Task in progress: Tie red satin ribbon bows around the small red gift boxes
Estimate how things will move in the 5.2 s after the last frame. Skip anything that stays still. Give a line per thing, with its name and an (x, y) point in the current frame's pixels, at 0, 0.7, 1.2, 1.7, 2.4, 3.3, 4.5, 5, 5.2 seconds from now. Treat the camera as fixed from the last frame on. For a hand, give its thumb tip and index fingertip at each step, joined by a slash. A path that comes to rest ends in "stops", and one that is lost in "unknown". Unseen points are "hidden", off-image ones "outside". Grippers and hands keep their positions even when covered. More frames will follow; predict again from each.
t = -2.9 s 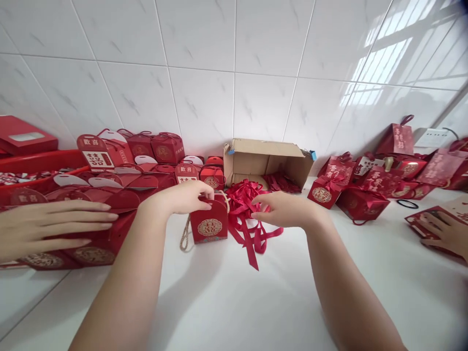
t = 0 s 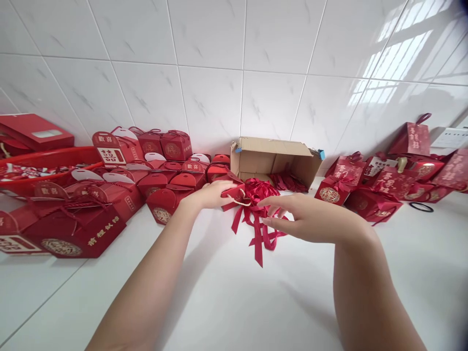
small red gift box with gold rope handles: (228, 190) (216, 211) (228, 207) (223, 215) (224, 221) (225, 225) (226, 224) (224, 225) (228, 231)
red satin ribbon: hidden (235, 223) (254, 196) (240, 201) (231, 207) (232, 210) (237, 202) (302, 170) (282, 198)
left hand: (235, 197)/(238, 185) (221, 208)/(217, 215) (230, 203)/(225, 207) (218, 214)/(218, 214) (223, 219)/(222, 220) (224, 224)/(224, 224) (220, 222)/(224, 204) (215, 217)/(209, 206) (214, 215)/(208, 208)
right hand: (269, 220)/(258, 212) (242, 225)/(233, 229) (261, 184)/(260, 189) (242, 202)/(246, 209) (238, 211)/(243, 218) (236, 212)/(236, 216) (232, 200)/(231, 203) (325, 161)/(324, 158) unknown

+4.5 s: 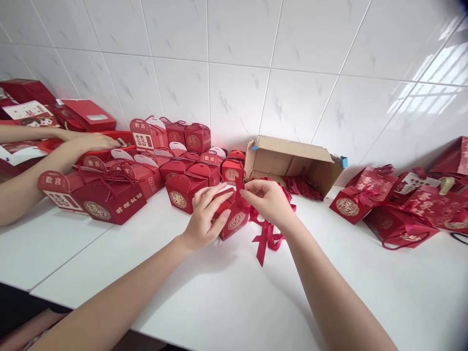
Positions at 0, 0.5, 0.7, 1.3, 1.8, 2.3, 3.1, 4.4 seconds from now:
small red gift box with gold rope handles: (233, 214) (231, 214) (234, 221) (237, 240) (238, 242) (239, 243) (242, 246) (240, 239)
red satin ribbon: (246, 194) (314, 165) (290, 193) (252, 237) (253, 240) (254, 241) (258, 242) (243, 218)
left hand: (227, 211)/(233, 194) (223, 206)/(220, 195) (223, 204)/(218, 197) (224, 205)/(222, 200) (226, 208)/(224, 201) (227, 211)/(227, 203) (221, 202)/(227, 210) (224, 207)/(216, 215)
right hand: (242, 191)/(240, 194) (341, 159)/(340, 155) unknown

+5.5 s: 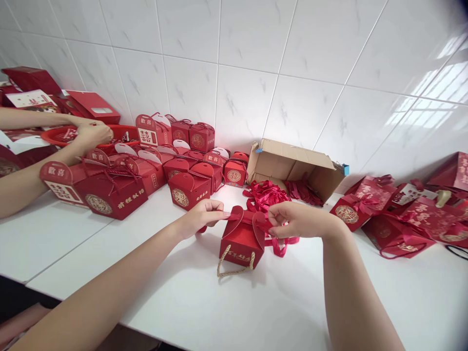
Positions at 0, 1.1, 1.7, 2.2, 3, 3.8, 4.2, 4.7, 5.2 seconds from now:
small red gift box with gold rope handles: (243, 241) (243, 241) (243, 241) (243, 241) (243, 241) (243, 241) (253, 247) stops
red satin ribbon: (246, 217) (249, 216) (249, 215) (248, 214) (250, 214) (252, 215) (258, 224) (260, 226) (285, 179)
left hand: (231, 214)/(213, 218) (227, 208)/(208, 215) (229, 144)/(231, 142) (240, 143)/(242, 150) (250, 148)/(254, 146) (244, 135)/(252, 144) (243, 134)/(254, 146) (245, 137)/(255, 149) (286, 178)/(284, 171)
right hand: (274, 233)/(282, 229) (302, 226)/(314, 217) (294, 201)/(293, 199) (304, 174)/(302, 173) (318, 159)/(312, 157) (335, 157)/(330, 153) (352, 155)/(346, 154) (353, 156)/(351, 156) (293, 175)/(283, 168)

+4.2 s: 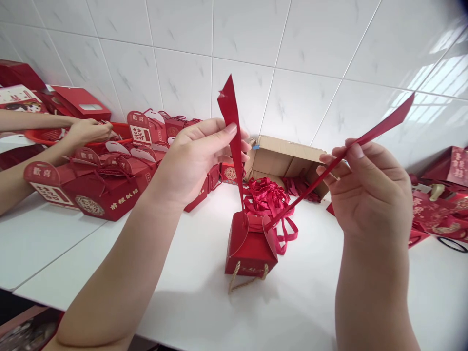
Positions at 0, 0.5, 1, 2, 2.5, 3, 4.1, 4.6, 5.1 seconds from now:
red satin ribbon: (255, 224) (257, 225) (283, 176) (266, 183) (279, 174) (259, 212) (254, 235) stops
left hand: (238, 129)/(250, 141) (240, 132)/(251, 145) (284, 175)/(281, 168) (258, 163)/(263, 155) (267, 163)/(265, 132) (203, 186)/(205, 169) (246, 235)/(235, 229) (249, 237)/(236, 234) (248, 240)/(237, 235)
right hand: (352, 151)/(345, 149) (354, 151)/(351, 151) (292, 172)/(281, 165) (290, 182)/(276, 182) (307, 168)/(296, 164) (337, 220)/(346, 231) (271, 238)/(281, 255) (256, 260)/(273, 256) (260, 252)/(278, 259)

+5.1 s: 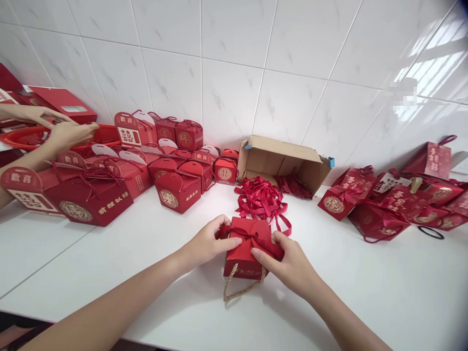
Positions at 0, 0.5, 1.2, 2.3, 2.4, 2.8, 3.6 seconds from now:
red satin ribbon: (251, 235) (251, 236) (252, 238) (265, 230) (263, 229) (258, 232) (267, 237)
left hand: (242, 238)/(231, 234) (243, 239)/(230, 244) (238, 234)/(209, 233) (261, 226)/(263, 211) (260, 227)/(262, 212) (245, 223)/(242, 210) (269, 232)/(257, 249)
right hand: (254, 250)/(272, 256) (266, 237)/(280, 252) (273, 237)/(292, 249) (270, 236)/(262, 234) (270, 236)/(265, 240) (270, 238)/(268, 243) (267, 233)/(268, 239)

